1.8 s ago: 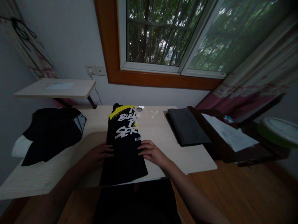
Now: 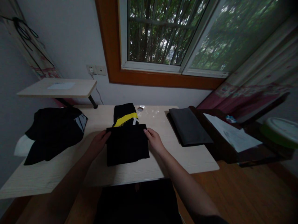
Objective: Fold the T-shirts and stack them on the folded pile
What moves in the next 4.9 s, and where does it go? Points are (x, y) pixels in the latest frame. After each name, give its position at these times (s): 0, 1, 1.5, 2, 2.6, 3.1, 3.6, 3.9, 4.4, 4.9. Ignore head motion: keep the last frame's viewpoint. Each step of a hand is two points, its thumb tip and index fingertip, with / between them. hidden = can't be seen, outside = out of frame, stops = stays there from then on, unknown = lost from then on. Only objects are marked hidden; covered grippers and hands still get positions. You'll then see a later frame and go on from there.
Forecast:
black T-shirt with yellow and white print: (127, 137) (127, 135) (127, 135) (128, 137) (128, 145) stops
left hand: (111, 132)/(113, 133) (112, 132)/(110, 127) (113, 135)/(106, 128) (114, 140)/(109, 132) (112, 146)/(110, 137) (110, 148)/(114, 147) (114, 145)/(112, 136) (113, 143)/(110, 134) stops
right hand: (144, 130)/(143, 134) (137, 135)/(137, 127) (143, 138)/(143, 130) (144, 147)/(141, 138) (145, 149)/(144, 137) (146, 141)/(144, 131) (143, 142)/(144, 131) stops

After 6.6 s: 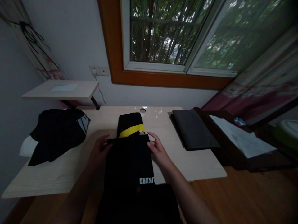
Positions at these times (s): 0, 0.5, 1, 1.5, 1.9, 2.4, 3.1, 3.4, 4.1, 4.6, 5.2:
black T-shirt with yellow and white print: (130, 151) (129, 136) (130, 136) (130, 135) (130, 135) (131, 139) stops
left hand: (111, 144)/(108, 136) (113, 114)/(109, 107) (118, 117)/(114, 112) (120, 124)/(114, 116) (116, 146)/(114, 133) (112, 161)/(115, 157) (113, 139)/(112, 133) (117, 124)/(115, 119) (115, 116)/(113, 112) (127, 122)/(129, 117) (123, 123)/(123, 117)

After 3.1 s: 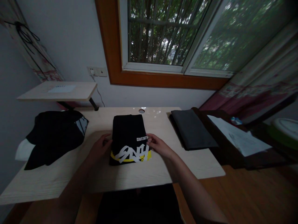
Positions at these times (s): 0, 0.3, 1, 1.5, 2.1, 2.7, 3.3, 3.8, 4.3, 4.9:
black T-shirt with yellow and white print: (130, 141) (130, 140) (129, 138) (129, 139) (129, 139) (129, 139) (130, 139) (129, 140) (132, 139) (131, 154)
left hand: (112, 141)/(111, 134) (116, 126)/(114, 120) (114, 117)/(112, 113) (126, 124)/(128, 118) (122, 125)/(122, 118) (113, 138)/(116, 130) (110, 165)/(118, 156) (113, 164)/(120, 157) (113, 161)/(120, 154) (101, 147)/(104, 143)
right hand: (147, 143)/(145, 136) (142, 129)/(142, 123) (142, 114)/(140, 114) (132, 120)/(130, 116) (133, 125)/(134, 118) (142, 134)/(140, 127) (147, 163)/(143, 154) (149, 160)/(145, 158) (152, 152)/(148, 150) (164, 129)/(162, 128)

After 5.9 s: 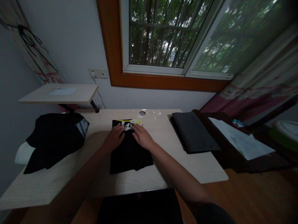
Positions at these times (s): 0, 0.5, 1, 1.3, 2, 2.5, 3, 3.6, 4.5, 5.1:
left hand: (123, 134)/(126, 128) (120, 143)/(123, 135) (116, 150)/(121, 144) (125, 136)/(127, 129) (121, 127)/(121, 121) (116, 129)/(115, 122) (115, 129)/(114, 122) (112, 133)/(113, 125) (110, 156)/(116, 144) (115, 163)/(127, 155)
right hand: (133, 134)/(131, 126) (140, 143)/(137, 134) (147, 146)/(144, 137) (133, 136)/(131, 129) (133, 126)/(134, 120) (137, 127)/(138, 120) (141, 128)/(141, 121) (146, 134)/(145, 128) (152, 153)/(148, 142) (151, 158)/(142, 157)

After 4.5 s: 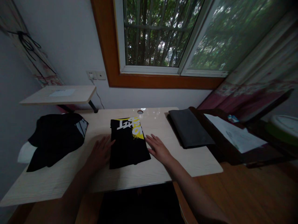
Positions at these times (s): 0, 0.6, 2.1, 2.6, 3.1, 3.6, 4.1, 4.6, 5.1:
left hand: (109, 153)/(114, 141) (114, 160)/(125, 151) (116, 132)/(116, 133) (114, 131)/(115, 130) (114, 130)/(113, 128) (123, 135)/(126, 129) (125, 138)/(124, 131) (113, 139)/(114, 132) (103, 144)/(107, 135)
right hand: (149, 149)/(145, 138) (148, 153)/(139, 152) (139, 133)/(140, 132) (140, 129)/(141, 129) (140, 126)/(139, 126) (135, 133)/(130, 128) (130, 138)/(129, 130) (139, 136)/(137, 127) (150, 144)/(146, 137)

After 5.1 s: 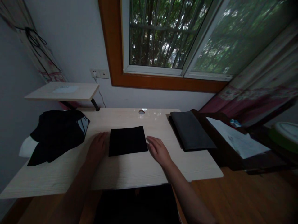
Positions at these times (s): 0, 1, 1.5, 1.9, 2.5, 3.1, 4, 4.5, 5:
left hand: (104, 142)/(108, 133) (109, 145)/(114, 139) (114, 151)/(118, 143) (117, 155)/(122, 146) (111, 150)/(119, 144) (107, 150)/(110, 151) (124, 136)/(126, 128) (116, 137)/(117, 130) (110, 139)/(112, 134)
right hand: (150, 145)/(147, 137) (146, 152)/(145, 148) (146, 152)/(144, 149) (147, 152)/(145, 150) (145, 155)/(143, 151) (145, 153)/(143, 152) (130, 139)/(129, 131) (137, 135)/(136, 128) (139, 133)/(137, 130)

